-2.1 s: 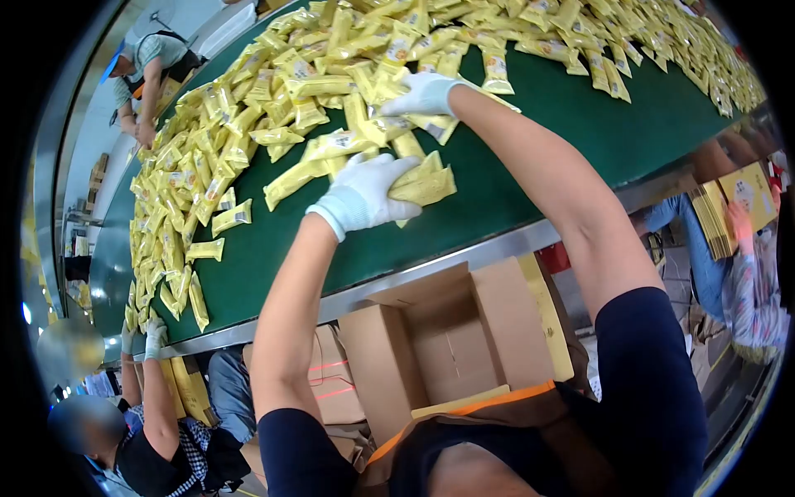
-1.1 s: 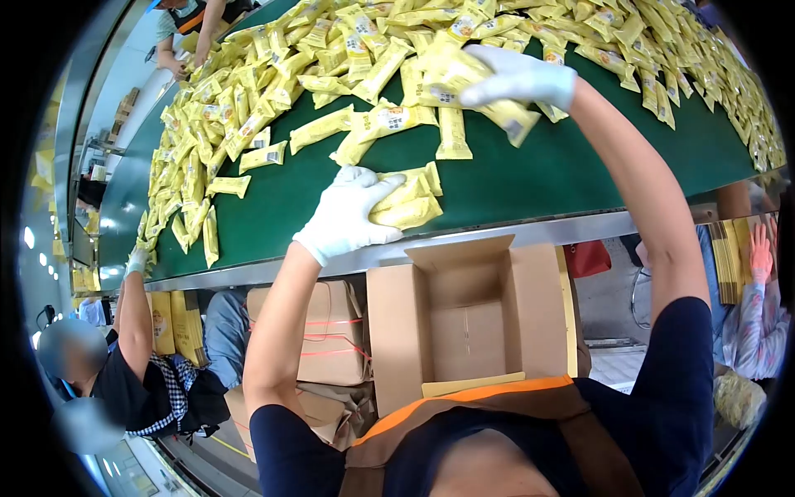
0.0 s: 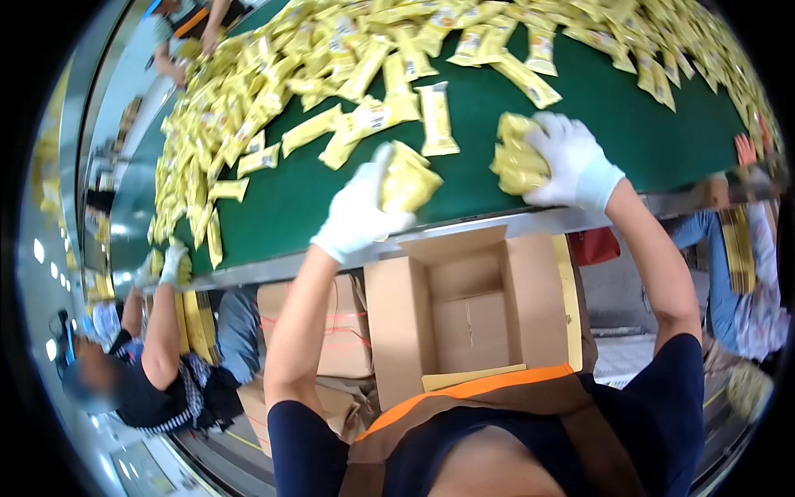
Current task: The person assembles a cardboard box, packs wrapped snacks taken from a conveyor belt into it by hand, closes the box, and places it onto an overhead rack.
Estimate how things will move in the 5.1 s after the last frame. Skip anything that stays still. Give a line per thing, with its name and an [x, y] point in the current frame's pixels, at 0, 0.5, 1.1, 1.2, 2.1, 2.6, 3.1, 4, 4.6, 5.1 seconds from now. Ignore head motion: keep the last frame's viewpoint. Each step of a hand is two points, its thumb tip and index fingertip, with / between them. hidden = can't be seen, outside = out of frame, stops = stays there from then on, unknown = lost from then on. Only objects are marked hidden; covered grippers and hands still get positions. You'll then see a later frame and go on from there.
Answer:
bunch of yellow wrapped snacks: [527, 157] [526, 160] hidden hidden [559, 148] [561, 154] [638, 301] [519, 330] [508, 352] [519, 351]
bunch of yellow wrapped snacks: [405, 180] [389, 146] [525, 189] [546, 288] [331, 156] [385, 139] [339, 154] [417, 204] [476, 242] [540, 282]
single yellow wrapped snack: hidden hidden [688, 98] [706, 312] hidden hidden hidden hidden hidden hidden
left hand: [410, 217]/[384, 143] [389, 173]/[397, 98] [565, 288]/[540, 147] [596, 330]/[587, 203] [355, 168]/[318, 129] [398, 171]/[364, 115] [319, 148]/[331, 110] [356, 220]/[421, 154] [489, 292]/[496, 204] [530, 311]/[557, 261]
right hand: [535, 192]/[531, 137] [532, 198]/[529, 146] [485, 161]/[491, 127] [485, 155]/[490, 127] [562, 182]/[561, 112] [566, 187]/[560, 116] [629, 350]/[617, 239] [540, 376]/[504, 304] [503, 356]/[485, 334] [505, 356]/[494, 339]

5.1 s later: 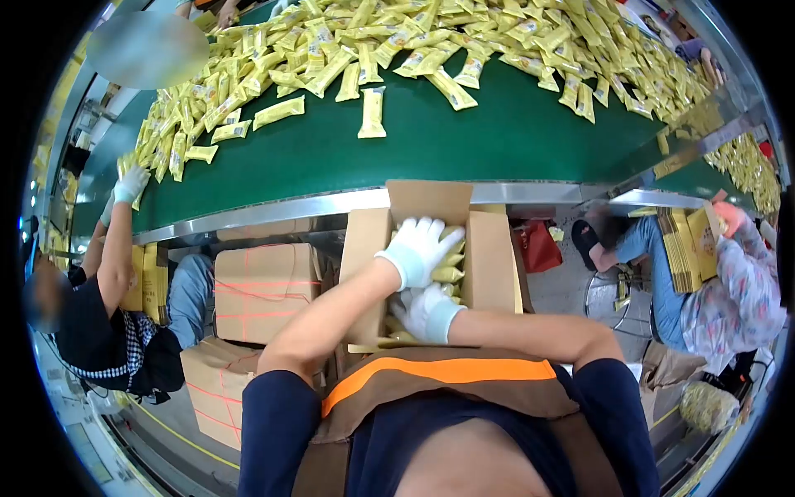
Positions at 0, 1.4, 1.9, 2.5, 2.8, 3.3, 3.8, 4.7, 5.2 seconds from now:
bunch of yellow wrapped snacks: [420, 317] [437, 294] stops
bunch of yellow wrapped snacks: hidden hidden hidden [458, 127] [474, 134] [411, 155] [459, 141] [483, 130] [515, 123]
bunch of yellow wrapped snacks: hidden [368, 157] [368, 157] [373, 165] [345, 155] [390, 120] [382, 134] [383, 151] [395, 139]
left hand: [430, 278]/[457, 234] [364, 112]/[350, 94] [350, 100]/[345, 87] [377, 182]/[372, 140] [338, 168]/[338, 136] [374, 139]/[384, 106] [376, 141]/[372, 119] [377, 162]/[380, 124] [391, 156]/[396, 118]
right hand: [406, 320]/[398, 306] [406, 87]/[408, 70] [452, 63]/[462, 49] [409, 94]/[410, 75] [486, 120]/[479, 101] [425, 165]/[429, 133] [457, 112]/[468, 129] [490, 139]/[490, 117] [517, 124]/[524, 112]

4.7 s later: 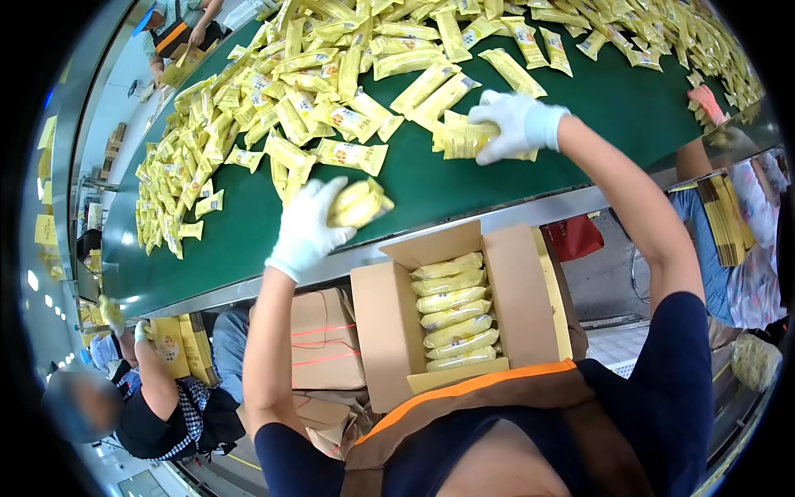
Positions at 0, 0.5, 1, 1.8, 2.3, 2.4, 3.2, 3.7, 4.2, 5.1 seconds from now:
bunch of yellow wrapped snacks: [475, 137] [512, 118] [503, 112] [499, 128] [503, 148] [503, 148] [441, 335] [476, 358] [482, 328] [482, 328]
bunch of yellow wrapped snacks: [358, 205] [370, 182] [369, 189] [326, 176] [393, 165] [389, 166] [438, 283] [480, 283] [472, 272] [472, 272]
small bunch of yellow wrapped snacks: hidden hidden hidden hidden hidden hidden hidden [415, 119] [411, 114] [445, 124]
small bunch of yellow wrapped snacks: hidden hidden [283, 177] [283, 177] [283, 177] [283, 177] [283, 177] [283, 177] [282, 165] [334, 188]
left hand: [352, 224]/[344, 175] [368, 209]/[362, 159] [375, 220]/[350, 166] [338, 191]/[309, 144] [397, 197]/[376, 138] [398, 196]/[371, 134] [439, 336]/[461, 244] [476, 312]/[496, 266] [294, 158]/[269, 148] [324, 211]/[313, 181]
right hand: [481, 158]/[477, 122] [512, 129]/[519, 104] [500, 139]/[499, 89] [510, 152]/[504, 102] [519, 175]/[512, 123] [521, 177]/[511, 125] [457, 342]/[428, 321] [503, 383]/[486, 370] [397, 130]/[385, 91] [444, 112]/[457, 104]

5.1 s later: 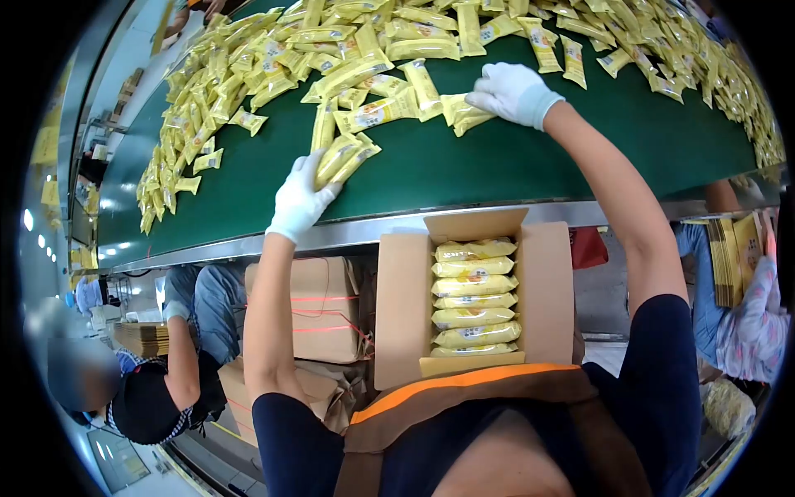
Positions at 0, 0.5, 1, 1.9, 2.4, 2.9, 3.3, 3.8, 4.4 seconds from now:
yellow cardboard box: hidden hidden hidden hidden [494, 276] [494, 276] [492, 285] [497, 293] [494, 330]
small bunch of yellow wrapped snacks: [470, 112] [512, 142] [529, 179] [475, 324] hidden hidden hidden hidden hidden
small bunch of yellow wrapped snacks: [344, 162] [360, 159] [335, 188] [488, 300] hidden hidden hidden hidden hidden
left hand: [331, 184]/[322, 151] [355, 184]/[350, 148] [346, 186]/[329, 155] [486, 292]/[495, 252] [416, 263]/[410, 236] [456, 281]/[449, 252] [425, 281]/[400, 257] [404, 319]/[382, 281] [404, 336]/[395, 300]
right hand: [471, 100]/[486, 93] [517, 163]/[518, 120] [548, 209]/[520, 176] [528, 303]/[516, 298] unknown

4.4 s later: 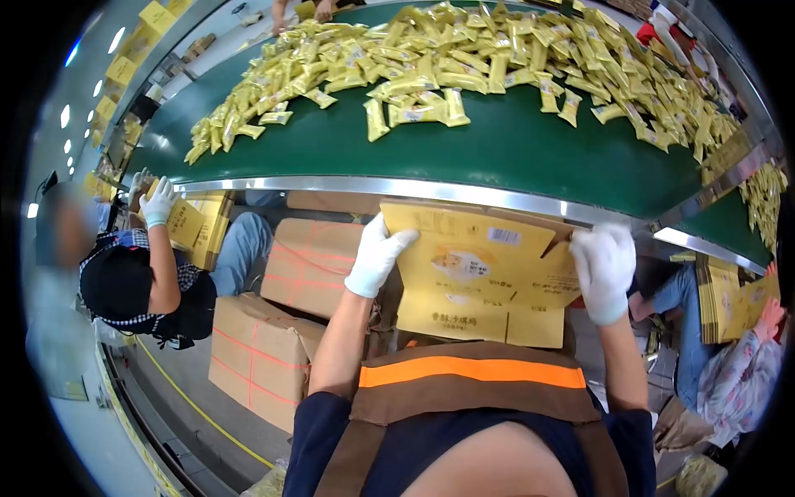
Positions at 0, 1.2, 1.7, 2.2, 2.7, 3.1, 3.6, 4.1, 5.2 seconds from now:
yellow cardboard box: [482, 273] [518, 297] [498, 254] [502, 257] [508, 271] [524, 271] stops
bunch of yellow wrapped snacks: hidden hidden hidden hidden [382, 115] [382, 115] [460, 127] stops
left hand: [414, 228]/[414, 207] [548, 273]/[552, 197] [407, 210]/[451, 198] [486, 221]/[488, 197] [484, 267]/[472, 229] [375, 94]/[358, 94] [469, 111]/[460, 92] [468, 121]/[454, 98] [451, 146]/[450, 111]
right hand: [570, 243]/[575, 230] [559, 249]/[549, 234] [578, 282]/[551, 259] [499, 315]/[489, 300] [537, 292]/[546, 250] [634, 87]/[645, 85] [572, 106]/[568, 97] [542, 84]/[546, 68] [594, 169]/[607, 162]

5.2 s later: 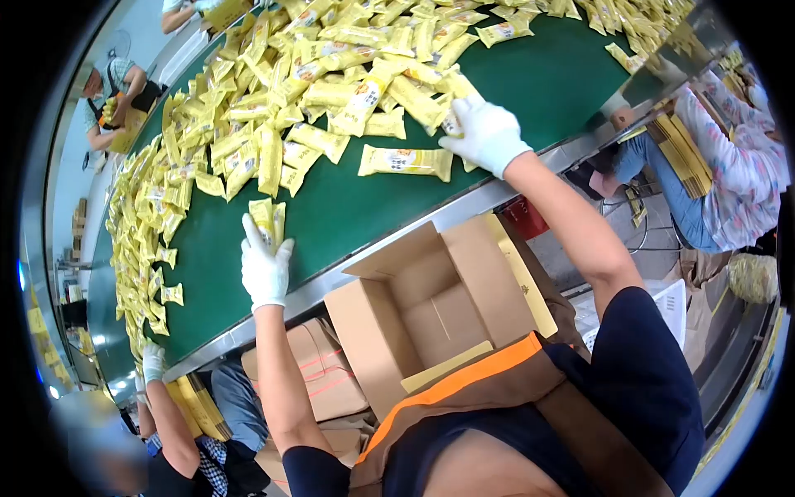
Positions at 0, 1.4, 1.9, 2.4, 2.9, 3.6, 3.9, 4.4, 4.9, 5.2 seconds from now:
bunch of yellow wrapped snacks: [462, 114] [385, 192] [484, 148] [424, 85] [501, 131] [440, 345] [469, 357] [497, 312] [477, 312] [477, 312]
bunch of yellow wrapped snacks: [267, 226] [395, 94] [338, 210] [298, 157] [309, 244] [346, 273] [466, 286] [472, 268] [456, 264] [456, 264]
left hand: [277, 244]/[247, 213] [401, 108]/[372, 79] [352, 238]/[323, 198] [326, 187]/[273, 144] [327, 273]/[286, 219] [380, 334]/[333, 226] [457, 322]/[463, 245] [471, 286]/[476, 259] [295, 158]/[279, 148] [310, 207]/[309, 189]
right hand: [450, 139]/[463, 114] [406, 208]/[395, 168] [500, 181]/[496, 130] [431, 107]/[432, 62] [521, 157]/[503, 96] [474, 343]/[431, 326] [474, 354]/[453, 346] [476, 342]/[461, 337] [323, 113]/[330, 78] [401, 121]/[381, 111]

